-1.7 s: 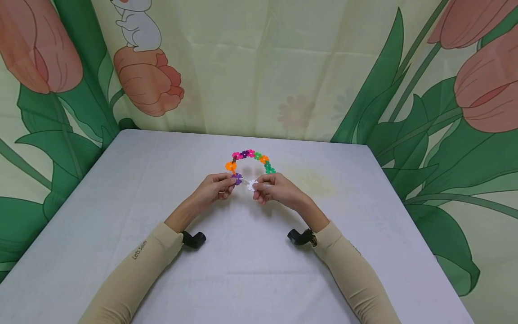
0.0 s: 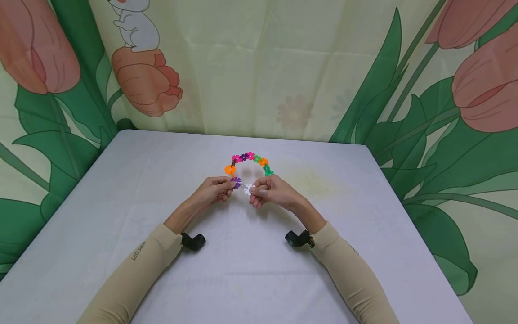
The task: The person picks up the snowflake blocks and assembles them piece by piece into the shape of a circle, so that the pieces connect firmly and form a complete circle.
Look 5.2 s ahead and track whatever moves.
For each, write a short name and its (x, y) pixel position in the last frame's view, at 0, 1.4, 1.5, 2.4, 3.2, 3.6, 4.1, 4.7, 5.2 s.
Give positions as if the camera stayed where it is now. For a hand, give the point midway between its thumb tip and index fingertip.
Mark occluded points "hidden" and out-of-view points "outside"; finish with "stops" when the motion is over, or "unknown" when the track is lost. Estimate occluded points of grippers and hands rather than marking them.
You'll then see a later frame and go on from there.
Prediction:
right hand: (252, 194) (275, 175) (273, 176) (262, 181) (262, 180) (262, 180) (261, 181) stops

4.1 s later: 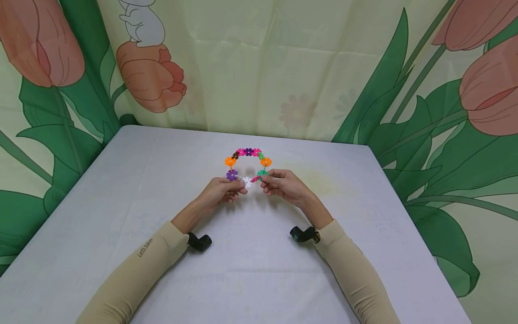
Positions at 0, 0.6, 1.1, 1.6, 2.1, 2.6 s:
ring of colorful snowflake blocks: (248, 168) (250, 169) (249, 169) (250, 168) (257, 185) (257, 192)
left hand: (247, 187) (249, 188) (249, 187) (248, 189) (241, 192) (242, 199)
right hand: (264, 180) (267, 181) (265, 183) (266, 183) (276, 201) (279, 208)

